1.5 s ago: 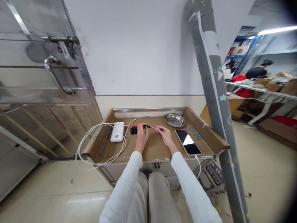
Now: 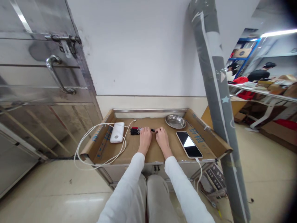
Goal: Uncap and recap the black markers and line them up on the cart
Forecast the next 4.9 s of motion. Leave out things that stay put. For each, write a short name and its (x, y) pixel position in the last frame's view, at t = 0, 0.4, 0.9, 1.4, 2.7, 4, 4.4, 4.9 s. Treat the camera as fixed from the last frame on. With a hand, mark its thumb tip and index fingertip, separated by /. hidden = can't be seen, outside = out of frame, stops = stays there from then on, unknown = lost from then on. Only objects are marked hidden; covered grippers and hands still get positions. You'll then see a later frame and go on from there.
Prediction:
black marker: (136, 134) (136, 134) (136, 133) (151, 133) (151, 130) (153, 132) stops
left hand: (150, 132)/(150, 131) (146, 134)/(147, 132) (141, 135)/(141, 133) (152, 134)/(151, 133) (147, 130)/(147, 127) (150, 134)/(151, 133) stops

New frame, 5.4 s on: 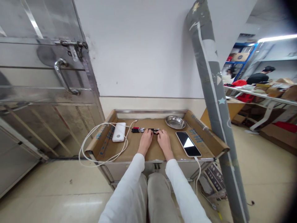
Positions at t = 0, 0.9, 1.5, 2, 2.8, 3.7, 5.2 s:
black marker: (138, 131) (138, 131) (138, 132) (153, 133) (150, 130) (154, 134) (153, 133)
left hand: (152, 134)/(153, 134) (144, 134)/(146, 131) (144, 133)/(143, 133) (154, 134)/(153, 133) (148, 131)/(148, 128) (151, 135)/(152, 134) (144, 134)/(145, 130)

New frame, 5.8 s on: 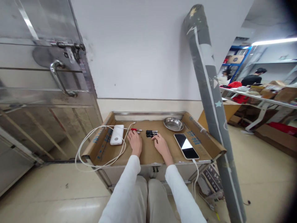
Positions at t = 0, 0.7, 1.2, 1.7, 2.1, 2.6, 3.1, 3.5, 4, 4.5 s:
black marker: (135, 133) (149, 135) (149, 135) (149, 135) (143, 132) (148, 137) (150, 139) stops
left hand: (137, 135)/(136, 132) (149, 136)/(148, 133) (146, 134)/(146, 131) (145, 134)/(146, 132) (141, 133)/(142, 131) (146, 136)/(148, 135) (147, 140)/(150, 140) (150, 142)/(152, 143) (149, 140)/(151, 140) (148, 138)/(151, 138)

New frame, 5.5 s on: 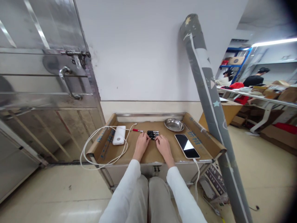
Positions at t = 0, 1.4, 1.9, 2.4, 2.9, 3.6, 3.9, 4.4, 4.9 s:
red marker: (138, 131) (150, 138) (148, 134) (149, 136) (150, 143) (153, 140) stops
left hand: (149, 138)/(148, 139) (152, 139)/(151, 135) (148, 136)/(148, 131) (145, 136)/(147, 133) (150, 145)/(152, 144) (148, 141)/(150, 137) (150, 142)/(152, 142) (150, 141)/(151, 141) (143, 137)/(144, 138)
right hand: (158, 140)/(155, 140) (155, 139)/(152, 134) (155, 139)/(152, 136) (156, 138)/(153, 137) (158, 138)/(154, 134) (153, 143)/(152, 139) (155, 143)/(153, 143) (158, 141)/(156, 140) (162, 138)/(160, 136)

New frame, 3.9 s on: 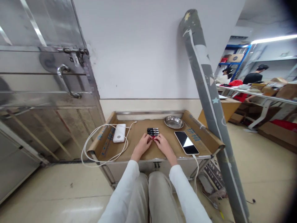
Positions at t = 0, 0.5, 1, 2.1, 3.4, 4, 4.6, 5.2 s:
left hand: (150, 140)/(152, 139) (150, 139)/(151, 139) (143, 135)/(143, 135) (143, 134)/(145, 133) (151, 138)/(152, 139) (152, 136)/(154, 134) (152, 137)/(154, 136) (154, 138)/(155, 137)
right hand: (155, 140)/(153, 140) (158, 138)/(155, 138) (162, 135)/(160, 134) (164, 136)/(159, 130) (158, 138)/(158, 139) (158, 135)/(156, 136) (156, 136)/(154, 136) (162, 133)/(160, 133)

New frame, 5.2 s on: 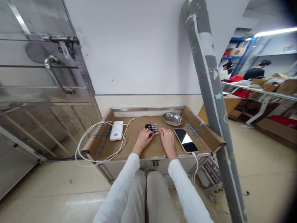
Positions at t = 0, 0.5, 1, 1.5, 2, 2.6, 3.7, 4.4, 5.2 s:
black marker: (151, 132) (151, 132) (151, 132) (151, 131) (152, 132) (153, 132) (139, 129) stops
red marker: (155, 132) (149, 128) (138, 127) stops
left hand: (153, 136)/(153, 134) (148, 130)/(148, 130) (138, 129)/(140, 128) (149, 134)/(150, 134) (150, 134)/(152, 134) (153, 136)/(154, 133) (139, 131)/(141, 128) (148, 132)/(149, 131) (149, 132)/(150, 132)
right hand: (160, 131)/(159, 130) (156, 134)/(154, 125) (158, 134)/(155, 133) (156, 133)/(155, 133) (155, 134)/(153, 134) (159, 131)/(158, 131) (155, 134)/(150, 130) (157, 133)/(154, 131) (156, 132)/(155, 132)

